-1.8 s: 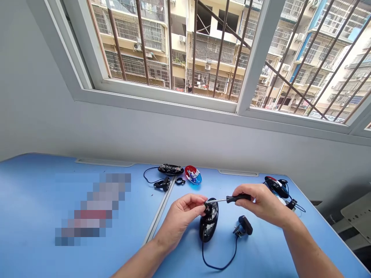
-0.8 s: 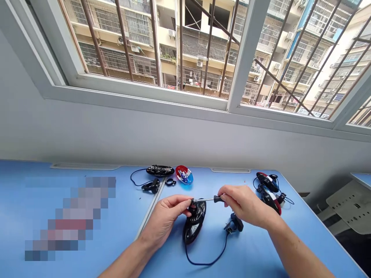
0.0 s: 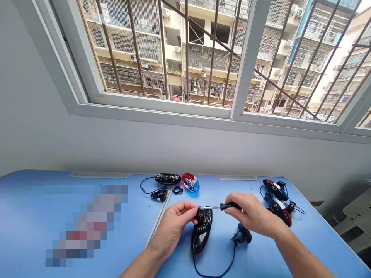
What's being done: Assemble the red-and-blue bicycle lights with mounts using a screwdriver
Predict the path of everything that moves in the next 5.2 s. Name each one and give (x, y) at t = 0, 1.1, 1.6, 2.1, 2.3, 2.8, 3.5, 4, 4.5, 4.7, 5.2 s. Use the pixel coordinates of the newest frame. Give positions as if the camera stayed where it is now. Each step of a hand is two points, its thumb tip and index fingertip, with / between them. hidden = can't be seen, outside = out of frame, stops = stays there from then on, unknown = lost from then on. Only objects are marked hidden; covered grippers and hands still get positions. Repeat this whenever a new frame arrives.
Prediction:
black-handled screwdriver: (227, 206) (252, 208) (276, 246) (251, 245) (251, 245) (252, 249) (253, 253) stops
oval bicycle light with black back: (202, 229) (202, 229) (207, 228) (206, 227) (207, 227) (205, 226) (209, 218) (211, 216) (217, 216) (217, 218) (213, 207)
wired black switch with clamp mount: (243, 234) (243, 234) (243, 234) (243, 234) (243, 234) (234, 238) (253, 218) (253, 220) (252, 219) (253, 219) (254, 214)
left hand: (201, 208)/(200, 213) (201, 208)/(199, 206) (207, 213)/(205, 204) (206, 214)/(203, 210) (206, 215)/(203, 212) (202, 213)/(199, 210) (205, 205)/(200, 202) (206, 201)/(202, 201) (216, 207)/(217, 206) (218, 210)/(218, 205) (215, 215)/(213, 203)
right hand: (228, 209)/(230, 213) (255, 209)/(257, 219) (282, 251)/(280, 252) (258, 258)/(255, 252) (255, 254)/(251, 232) (234, 247)/(227, 228) (237, 229)/(240, 214) (242, 226)/(240, 210) (241, 226)/(240, 211) (240, 227)/(239, 210) (238, 220)/(243, 209)

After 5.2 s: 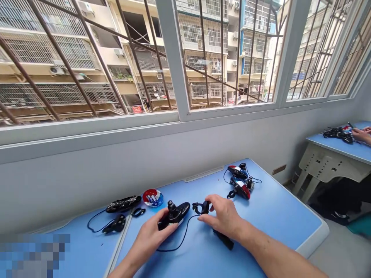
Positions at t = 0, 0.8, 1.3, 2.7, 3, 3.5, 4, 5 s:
black-handled screwdriver: (222, 238) (222, 238) (222, 238) (224, 206) (225, 195) (224, 194) (223, 197) (220, 199)
oval bicycle light with black back: (175, 215) (209, 186) stops
wired black switch with clamp mount: (203, 208) (209, 186) (200, 186) (175, 207) (175, 204) (175, 203) (173, 206) (172, 209)
left hand: (178, 222)/(176, 210) (210, 194)/(210, 183) (196, 198)/(200, 196) (182, 206)/(181, 207) (180, 206)/(181, 208) (180, 207)/(184, 208) (182, 207)/(184, 209) (187, 210)/(189, 209)
right hand: (200, 217)/(204, 204) (207, 201)/(212, 187) (205, 205)/(211, 190) (227, 208)/(226, 214) (223, 195)/(223, 199) (223, 195)/(222, 197) (222, 197)/(220, 198) (220, 200)/(217, 200)

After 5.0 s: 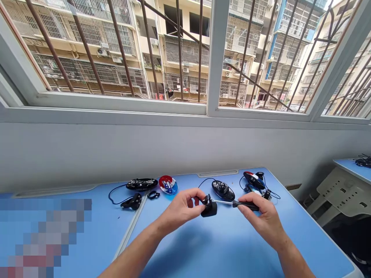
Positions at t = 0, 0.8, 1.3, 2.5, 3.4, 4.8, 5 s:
black-handled screwdriver: (239, 205) (239, 203) (237, 204) (240, 201) (239, 201) (226, 218) (227, 218)
wired black switch with clamp mount: (209, 207) (206, 204) (207, 207) (208, 209) (211, 202) (201, 219) (202, 219)
left hand: (205, 207)/(206, 206) (206, 201)/(201, 196) (207, 205)/(206, 200) (208, 206)/(210, 201) (211, 205)/(207, 199) (195, 214)/(201, 217) (194, 214)/(201, 216)
right hand: (241, 206)/(238, 205) (240, 205)/(237, 205) (240, 205)/(237, 203) (242, 204)/(239, 202) (240, 202)/(239, 200) (233, 222)/(223, 216) (234, 222)/(226, 216)

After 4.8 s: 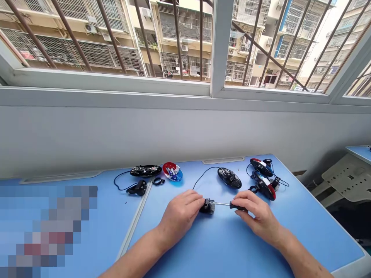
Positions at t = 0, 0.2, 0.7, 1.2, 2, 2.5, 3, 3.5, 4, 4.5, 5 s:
black-handled screwdriver: (234, 205) (235, 205) (226, 199) (213, 192) (206, 197) (205, 199) (202, 200) (201, 202) (206, 199) (205, 203) (198, 208)
wired black switch with clamp mount: (208, 206) (208, 206) (205, 207) (210, 213) stops
left hand: (201, 201)/(207, 204) (200, 201)/(207, 203) (197, 206)/(202, 208) (200, 212)/(203, 214) (201, 212)/(206, 214) (200, 212)/(205, 216) (200, 213)/(204, 216) (200, 213)/(204, 216) (200, 213)/(207, 215) (200, 213)/(205, 216) (200, 212)/(203, 216)
right hand: (241, 210)/(231, 204) (242, 210)/(234, 204) (229, 202)/(228, 203) (213, 194)/(210, 186) (206, 200)/(198, 188) (208, 202)/(200, 191) (214, 199)/(198, 190) (207, 203)/(195, 195) (206, 202)/(201, 195) (210, 206)/(200, 201) (209, 210)/(190, 202)

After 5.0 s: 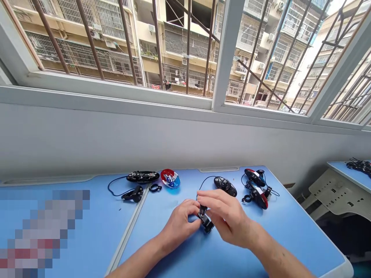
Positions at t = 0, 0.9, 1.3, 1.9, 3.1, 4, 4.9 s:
black-handled screwdriver: (203, 208) (206, 208) (210, 204) (209, 201) (206, 208) (209, 205) (205, 211)
right hand: (211, 212)/(198, 202) (214, 210)/(204, 204) (211, 206)/(205, 197) (209, 205)/(207, 197) (215, 209)/(201, 198) (211, 207)/(204, 197) (213, 214)/(201, 205)

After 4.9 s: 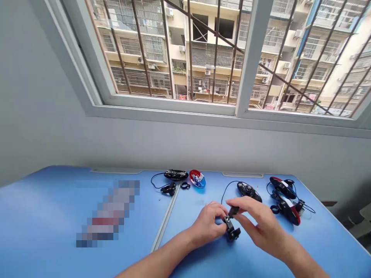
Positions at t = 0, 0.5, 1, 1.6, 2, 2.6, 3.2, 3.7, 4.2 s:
black-handled screwdriver: (233, 212) (233, 215) (236, 209) (232, 210) (236, 207) (236, 206) (246, 192) (267, 217) (257, 238)
wired black switch with clamp mount: (232, 230) (233, 232) (232, 231) (232, 233) (232, 232) (232, 231) (229, 225) (225, 215) (232, 197)
left hand: (223, 226)/(226, 230) (225, 228)/(227, 231) (224, 229)/(228, 230) (224, 229)/(226, 232) (223, 227)/(227, 231) (223, 226)/(226, 229) (224, 219)/(225, 224) (220, 211)/(221, 215) (228, 194)/(227, 198)
right hand: (240, 216)/(229, 205) (234, 216)/(230, 209) (235, 213)/(234, 201) (238, 214)/(229, 202) (237, 209)/(236, 201) (234, 209)/(236, 207) (247, 192)/(252, 188) (271, 215)/(273, 208) (264, 249)/(259, 238)

